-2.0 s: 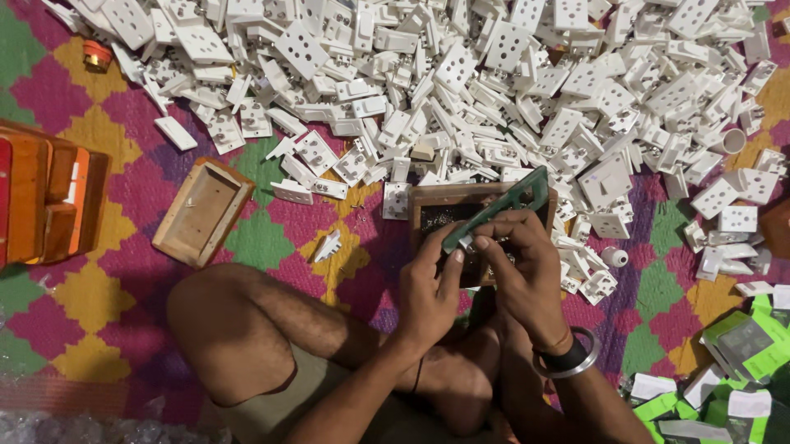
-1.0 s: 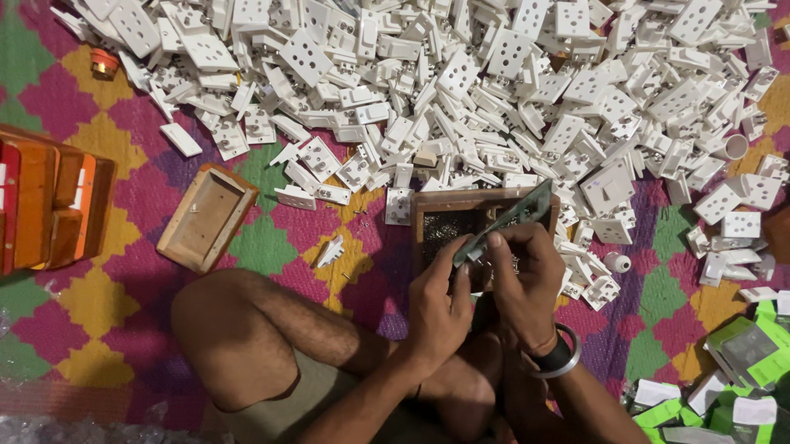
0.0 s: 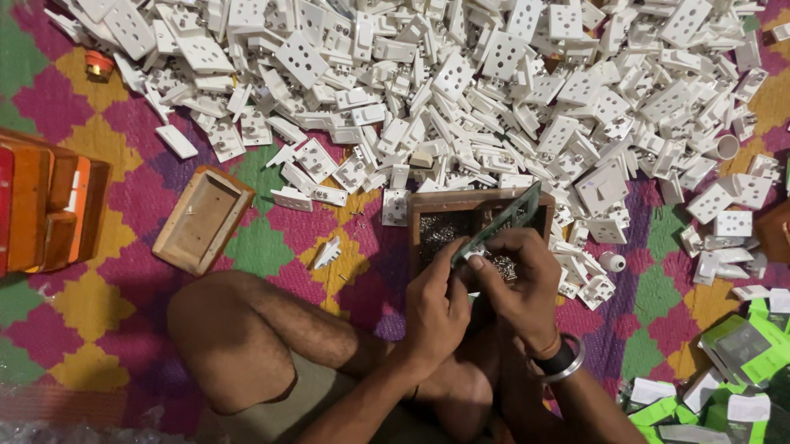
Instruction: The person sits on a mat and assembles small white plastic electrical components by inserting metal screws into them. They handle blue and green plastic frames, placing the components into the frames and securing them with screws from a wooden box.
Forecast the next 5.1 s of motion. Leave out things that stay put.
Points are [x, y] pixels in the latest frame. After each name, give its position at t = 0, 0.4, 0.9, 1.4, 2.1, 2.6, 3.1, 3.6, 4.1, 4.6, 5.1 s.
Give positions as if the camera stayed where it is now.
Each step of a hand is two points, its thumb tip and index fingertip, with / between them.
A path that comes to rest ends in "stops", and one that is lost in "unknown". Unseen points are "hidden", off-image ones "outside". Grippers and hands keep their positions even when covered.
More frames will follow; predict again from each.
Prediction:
green plastic faceplate with a white socket: [497, 224] [498, 226] [495, 222] [455, 195] [445, 183] [494, 216] [499, 222] [497, 222] [498, 225] [498, 227] [489, 229]
left hand: [458, 273]/[461, 238] [459, 266]/[462, 239] [455, 260]/[455, 236] [401, 236]/[400, 212] [408, 229]/[406, 202] [449, 252]/[452, 224] [457, 258]/[463, 230] [456, 259]/[460, 231] [460, 264]/[462, 237] [460, 264]/[465, 233] [453, 264]/[458, 234]
right hand: [482, 256]/[492, 246] [478, 257]/[483, 250] [486, 252]/[487, 245] [470, 271]/[463, 247] [452, 271]/[446, 256] [489, 249]/[491, 235] [485, 253]/[483, 241] [481, 252]/[487, 244] [487, 240]/[492, 241] [481, 254]/[488, 248] [479, 249]/[483, 243]

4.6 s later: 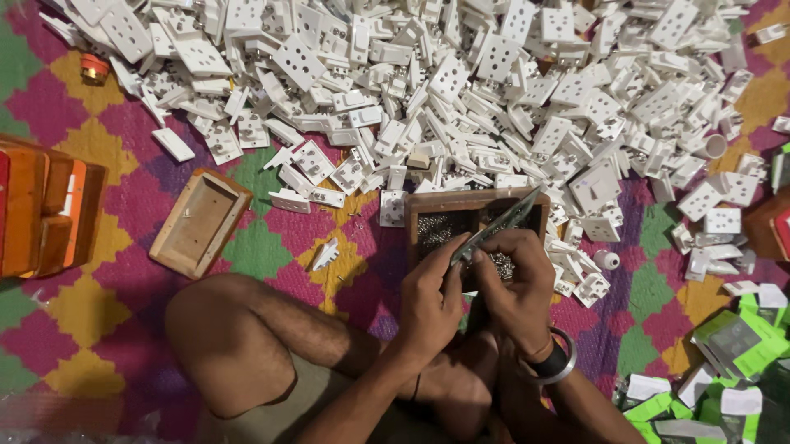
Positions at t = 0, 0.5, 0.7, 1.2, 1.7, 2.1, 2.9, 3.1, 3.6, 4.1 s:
green plastic faceplate with a white socket: [495, 226] [486, 228] [479, 228] [490, 235] [423, 175] [445, 187] [451, 192] [450, 193] [482, 211] [482, 213]
left hand: [458, 263]/[462, 232] [452, 263]/[456, 233] [444, 261]/[451, 232] [451, 263]/[457, 235] [391, 217]/[386, 187] [412, 220]/[414, 199] [419, 226]/[416, 194] [418, 226]/[417, 195] [443, 248]/[446, 219] [445, 251]/[447, 223]
right hand: [479, 253]/[486, 247] [476, 248]/[481, 242] [475, 250]/[479, 237] [476, 259]/[484, 250] [450, 268]/[444, 259] [442, 269]/[432, 261] [448, 269]/[442, 261] [448, 268]/[442, 258] [469, 240]/[467, 231] [469, 240]/[474, 232]

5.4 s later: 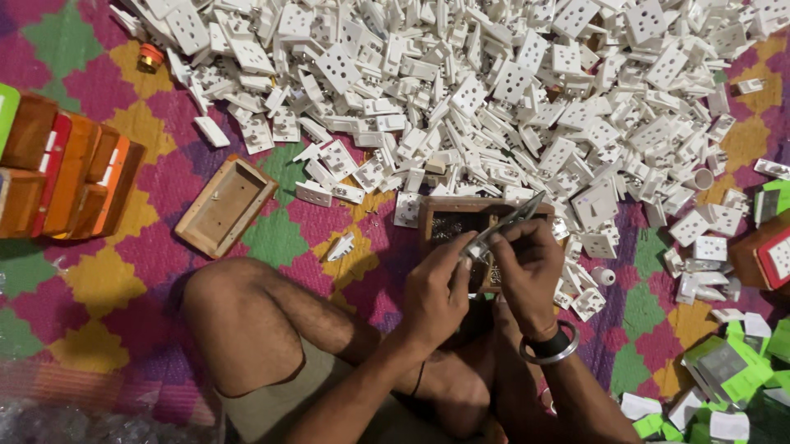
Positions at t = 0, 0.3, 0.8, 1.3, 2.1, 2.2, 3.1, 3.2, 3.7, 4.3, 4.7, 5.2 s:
green plastic faceplate with a white socket: [502, 227] [503, 225] [506, 227] [502, 236] [447, 227] [451, 233] [454, 234] [450, 230] [463, 242] [473, 249] [473, 247] [451, 230]
white five-pin socket: hidden hidden hidden hidden [561, 154] [563, 187] [449, 232] [445, 229] [462, 242] [472, 249] [470, 246] [449, 230]
left hand: [465, 258]/[470, 231] [465, 260]/[471, 232] [468, 264]/[475, 235] [461, 272]/[472, 226] [439, 259]/[428, 193] [442, 265]/[432, 196] [452, 260]/[428, 198] [450, 256]/[425, 196] [453, 270]/[446, 209] [460, 282]/[458, 220] [463, 274]/[454, 217] [450, 253]/[428, 196]
right hand: [491, 240]/[504, 237] [491, 240]/[506, 239] [496, 243]/[509, 241] [540, 235]/[529, 228] [572, 160]/[576, 137] [578, 177]/[576, 166] [532, 242]/[533, 230] [513, 260]/[516, 241] [514, 263]/[520, 254] [483, 272]/[483, 264] [480, 266]/[524, 239] [502, 264]/[504, 251]

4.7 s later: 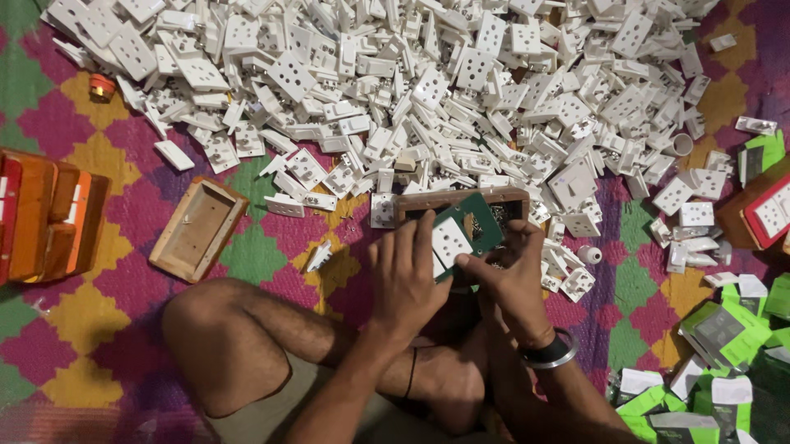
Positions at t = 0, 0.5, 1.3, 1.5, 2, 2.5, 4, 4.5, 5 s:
green plastic faceplate with a white socket: [452, 242] [428, 227] [467, 245] [468, 252] [471, 251] [426, 215] [428, 227] stops
white five-pin socket: [449, 241] [425, 227] [466, 259] [467, 263] [468, 251] [425, 221] stops
left hand: [446, 270]/[427, 214] [430, 250]/[399, 196] [434, 272]/[448, 225] [436, 273]/[453, 228] [474, 292]/[476, 248] [404, 233]/[410, 215] [385, 229]/[416, 220] [387, 227]/[422, 217] [382, 226]/[424, 220]
right hand: [462, 260]/[503, 228] [486, 253]/[487, 240] [470, 251]/[470, 243] [473, 249]/[483, 241] [505, 238]/[505, 213] [475, 238]/[470, 229] [451, 231]/[449, 226] [449, 235]/[453, 224] [443, 260]/[452, 219]

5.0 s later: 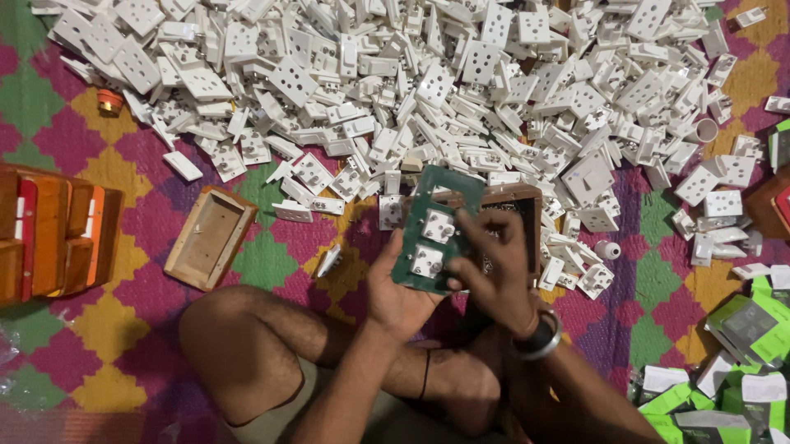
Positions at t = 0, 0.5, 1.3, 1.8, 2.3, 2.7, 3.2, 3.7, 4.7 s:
green plastic faceplate with a white socket: [437, 229] [422, 222] [418, 216] [457, 238] [461, 243] [464, 242] [464, 242] [463, 240] [466, 246]
white five-pin socket: [438, 226] [423, 218] [419, 214] [457, 240] [461, 245] stops
left hand: [390, 230]/[433, 222] [380, 224]/[417, 210] [380, 223]/[402, 205] [437, 248]/[446, 232] [445, 253]/[453, 240] [445, 254]/[454, 242] [448, 257]/[456, 243] [449, 257]/[455, 244] [451, 259]/[455, 250]
right hand: [454, 262]/[462, 220] [465, 266]/[463, 234] [435, 267]/[438, 267] [477, 248]/[477, 240] [470, 252]/[472, 240] [475, 253]/[474, 244] [475, 251]/[474, 241] [465, 254]/[476, 245] [470, 260]/[480, 243]

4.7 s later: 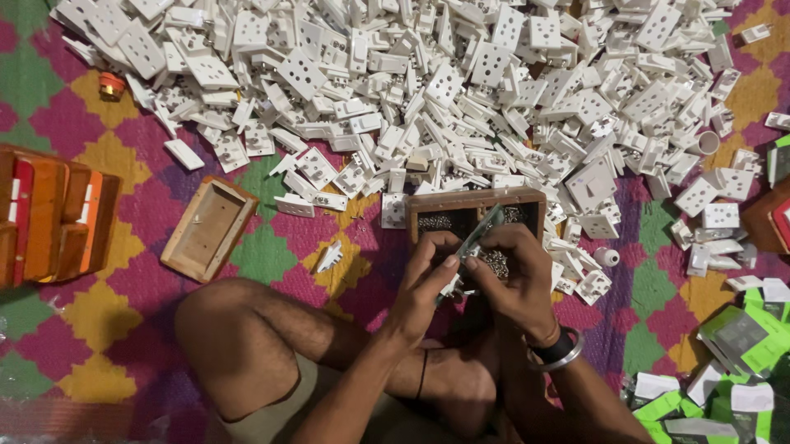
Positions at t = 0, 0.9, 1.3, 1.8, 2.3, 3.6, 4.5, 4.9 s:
green plastic faceplate with a white socket: [469, 248] [474, 248] [474, 254] [438, 250] [426, 237] [459, 261] [430, 236] [438, 239]
white five-pin socket: [469, 249] [473, 250] [473, 255] [436, 252] [423, 239] [455, 263] [427, 238] [436, 241]
white rectangular switch: hidden hidden hidden hidden hidden [479, 252] [448, 221] [456, 226]
left hand: [453, 260]/[457, 251] [465, 266]/[469, 256] [470, 269]/[470, 253] [448, 272]/[424, 206] [437, 257]/[409, 197] [449, 292]/[449, 221] [438, 261]/[408, 203] [438, 270]/[417, 205]
right hand: [471, 262]/[483, 245] [484, 249]/[497, 251] [488, 250]/[501, 247] [501, 243]/[485, 247] [519, 134]/[515, 114] [488, 245]/[488, 224] [504, 252]/[505, 234] [504, 247]/[503, 234]

